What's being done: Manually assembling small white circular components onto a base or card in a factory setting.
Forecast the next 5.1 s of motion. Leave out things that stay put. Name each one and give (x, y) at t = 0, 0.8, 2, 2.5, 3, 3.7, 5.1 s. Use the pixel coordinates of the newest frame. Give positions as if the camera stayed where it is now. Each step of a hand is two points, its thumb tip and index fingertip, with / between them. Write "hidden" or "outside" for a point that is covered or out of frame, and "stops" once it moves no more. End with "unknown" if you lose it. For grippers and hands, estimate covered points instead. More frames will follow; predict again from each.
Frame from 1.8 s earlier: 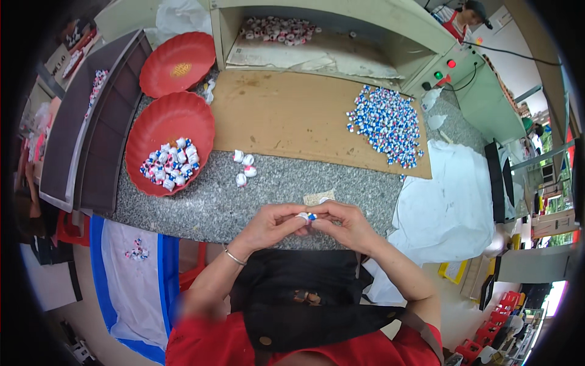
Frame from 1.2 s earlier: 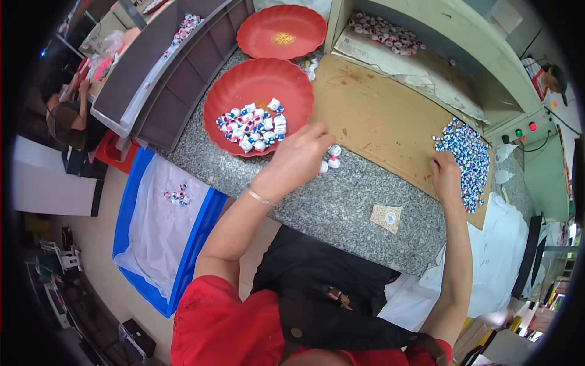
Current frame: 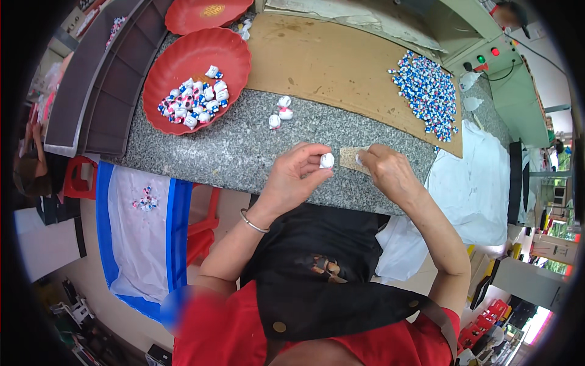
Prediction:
white toy head: (326, 161) (351, 180) hidden hidden hidden hidden hidden
small blue toy body: (360, 157) (360, 179) hidden hidden hidden hidden hidden
white toy head: (274, 121) (274, 121) (274, 121) (274, 121) (274, 121) (274, 121) (319, 161)
pile of small blue toy bodies: (427, 91) (427, 91) (427, 91) (423, 101) (424, 129) (439, 139) (429, 131)
left hand: (328, 173)/(330, 152) (350, 182)/(360, 176) (404, 61)/(400, 52) (426, 68)/(424, 65) (437, 94)/(431, 93) (439, 100)/(436, 94) (321, 174)/(324, 154)
right hand: (372, 165)/(368, 161) (362, 185)/(357, 175) (462, 118)/(459, 115) (441, 74)/(436, 73) (439, 95)/(432, 93) (397, 165)/(397, 158) (368, 161)/(368, 158)

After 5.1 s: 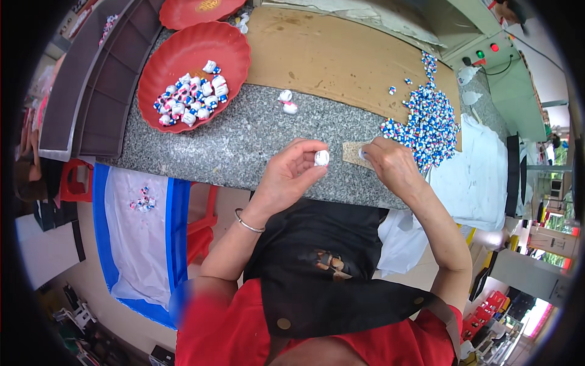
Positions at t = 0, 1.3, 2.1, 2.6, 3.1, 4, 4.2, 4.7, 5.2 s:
white toy head: (322, 157) (346, 179) hidden hidden hidden hidden hidden hidden hidden
small blue toy body: (364, 153) (355, 178) hidden hidden hidden hidden hidden hidden hidden
white toy head: (290, 108) (290, 108) (290, 108) (299, 133) (309, 159) (323, 165) (326, 155) (346, 157) (356, 170)
small blue toy body: hidden hidden hidden hidden (381, 162) (365, 156) (363, 155) (366, 153) (366, 170)
left hand: (324, 171)/(327, 149) (345, 181)/(354, 175) (289, 122)/(289, 110) (294, 116)/(302, 106) (304, 158)/(310, 145) (321, 178)/(327, 156) (325, 169)/(330, 146) (344, 167)/(347, 147) (349, 176)/(359, 162)
right hand: (369, 156)/(369, 153) (356, 184)/(354, 177) (388, 146)/(386, 139) (381, 173)/(376, 166) (382, 168)/(382, 160) (370, 161)/(369, 155) (368, 159)/(368, 156) (370, 158)/(369, 150) (368, 176)/(365, 165)

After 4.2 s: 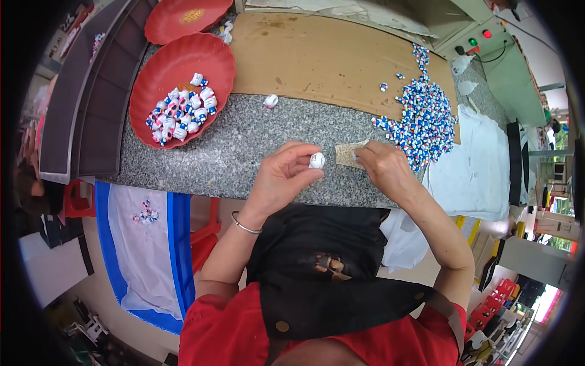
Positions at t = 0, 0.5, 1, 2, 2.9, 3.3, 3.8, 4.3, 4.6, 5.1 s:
white toy head: (317, 161) (339, 160) (351, 174) hidden hidden hidden hidden hidden hidden hidden
small blue toy body: (357, 156) (361, 155) (360, 173) hidden hidden hidden hidden hidden hidden hidden
white toy head: (271, 101) (271, 101) (271, 101) (271, 101) (317, 155) (315, 160) (322, 160) (342, 164) (350, 177) (337, 170)
small blue toy body: hidden hidden hidden hidden (378, 162) (374, 161) (358, 154) (361, 160) (361, 176) (346, 171)
left hand: (318, 174)/(322, 151) (338, 170)/(339, 151) (344, 180)/(353, 165) (232, 114)/(226, 97) (315, 167)/(323, 144) (315, 171)/(319, 149) (325, 172)/(324, 151) (342, 174)/(346, 157) (345, 181)/(356, 170) (335, 174)/(345, 166)
right hand: (363, 161)/(362, 157) (365, 160)/(363, 152) (362, 179)/(359, 167) (393, 158)/(389, 152) (383, 172)/(381, 164) (378, 166)/(379, 160) (362, 158)/(364, 154) (365, 165)/(362, 158) (363, 183)/(361, 174) (346, 179)/(344, 165)

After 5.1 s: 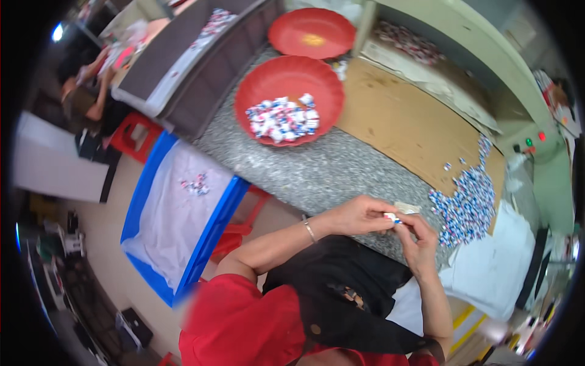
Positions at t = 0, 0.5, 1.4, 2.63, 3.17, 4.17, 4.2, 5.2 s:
bunch of white toy heads: (405, 42) (405, 42) (414, 51) (402, 88) (383, 128) (377, 168) (379, 168) (378, 163)
left hand: (388, 221)/(397, 217) (281, 121)/(277, 110) (395, 28)/(386, 21) (417, 52)/(409, 65) (399, 93)/(391, 101) (380, 130)/(381, 128) (378, 133)/(380, 130) (384, 209)/(394, 204)
right hand: (395, 228)/(397, 216) (417, 194)/(418, 185) (484, 87)/(486, 82) (413, 64)/(412, 71) (401, 102)/(397, 108) (393, 143)/(391, 134) (396, 148)/(397, 137) (425, 235)/(425, 228)

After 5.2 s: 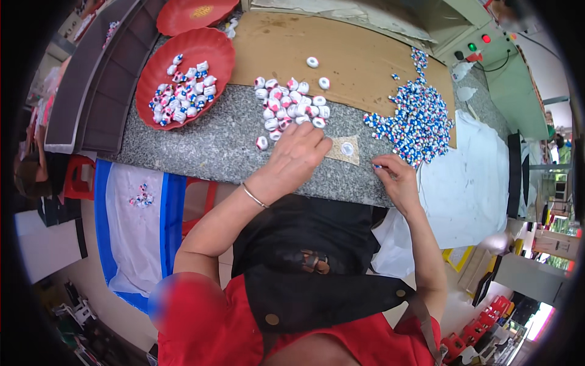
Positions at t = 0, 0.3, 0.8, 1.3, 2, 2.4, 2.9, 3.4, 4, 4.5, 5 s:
white toy head: hidden (321, 164) (323, 170) (324, 173) (325, 176) (312, 171) (322, 165) (341, 175) (324, 166) hidden hidden
small blue toy body: (378, 167) (378, 167) (375, 169) (366, 177) (374, 168) (357, 153) (351, 151) (351, 172) (331, 164) hidden hidden
left hand: (318, 154)/(327, 146) (323, 174)/(330, 156) (321, 177)/(327, 164) (357, 184)/(362, 177) (324, 182)/(334, 165) (308, 175)/(317, 163) (324, 177)/(326, 156) (336, 183)/(344, 163) (316, 160)/(332, 160) (172, 112)/(168, 98) (285, 156)/(290, 145)
right hand: (378, 170)/(374, 162) (378, 170)/(376, 163) (379, 173)/(376, 164) (370, 180)/(365, 169) (375, 172)/(375, 164) (363, 156)/(360, 150) (357, 155)/(354, 149) (354, 175)/(350, 168) (357, 185)/(353, 180) (382, 145)/(379, 136) (381, 168)/(378, 163)

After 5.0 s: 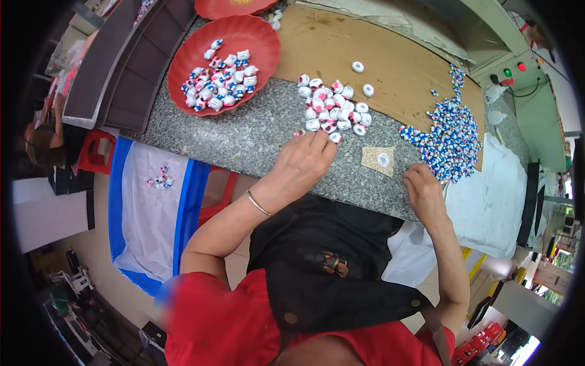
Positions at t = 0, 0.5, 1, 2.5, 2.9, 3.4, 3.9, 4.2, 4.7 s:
white toy head: (323, 149) (328, 148) (339, 173) (369, 188) (346, 188) hidden hidden hidden hidden
small blue toy body: hidden (412, 179) (407, 175) (381, 189) (361, 191) hidden hidden hidden hidden
white toy head: (299, 135) (299, 135) (299, 135) (299, 135) (299, 135) (299, 135) (300, 137) (344, 165) (339, 168)
left hand: (319, 158)/(326, 147) (332, 154)/(337, 146) (332, 180)/(341, 160) (371, 191)/(381, 183) (351, 194)/(361, 186) (208, 111)/(198, 100) (301, 145)/(303, 134) (337, 171)/(349, 154) (330, 175)/(343, 154)
right hand: (409, 181)/(408, 175) (411, 184)/(412, 175) (408, 180)/(408, 172) (383, 194)/(381, 185) (371, 199)/(368, 187) (398, 141)/(395, 128) (413, 160)/(410, 149) (404, 178)/(403, 169) (405, 179)/(407, 172)

